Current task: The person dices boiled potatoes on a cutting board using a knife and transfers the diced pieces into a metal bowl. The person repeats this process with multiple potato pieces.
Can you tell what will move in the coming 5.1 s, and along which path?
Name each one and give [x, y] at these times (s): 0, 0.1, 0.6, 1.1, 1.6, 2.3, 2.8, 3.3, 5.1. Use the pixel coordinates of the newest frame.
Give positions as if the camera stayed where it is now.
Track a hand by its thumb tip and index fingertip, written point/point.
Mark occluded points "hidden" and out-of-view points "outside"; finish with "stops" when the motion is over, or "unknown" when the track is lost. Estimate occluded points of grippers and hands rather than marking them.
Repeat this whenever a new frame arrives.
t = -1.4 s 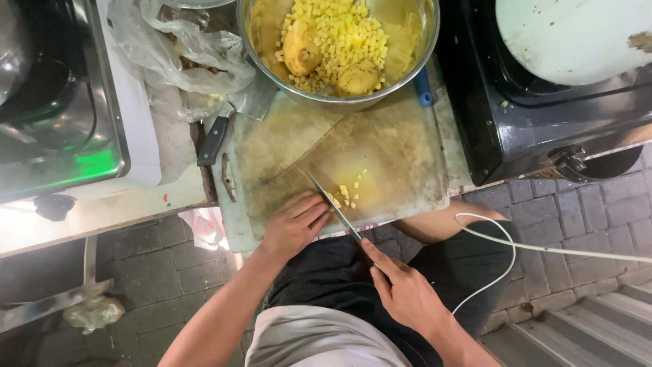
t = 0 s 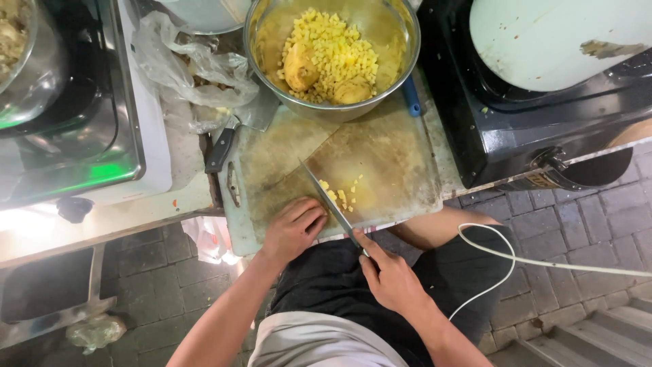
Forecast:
large steel kitchen knife: [341, 217] [342, 213] [338, 227] [335, 214] [331, 226] [364, 216] [378, 228] [424, 239] [326, 187]
left hand: [327, 216]/[324, 215] [327, 218]/[322, 215] [322, 215]/[320, 213] [320, 219]/[316, 215] [316, 217]/[315, 215] [317, 206]/[314, 203] [376, 242]/[383, 202] [349, 224]/[328, 171] [320, 144]/[307, 119]
right hand: [364, 260]/[356, 229] [367, 261]/[360, 228] [366, 275]/[356, 243] [364, 261]/[354, 230] [359, 273]/[349, 240] [394, 258]/[377, 236] [406, 272]/[417, 268] [446, 286]/[440, 265] [331, 270]/[335, 234]

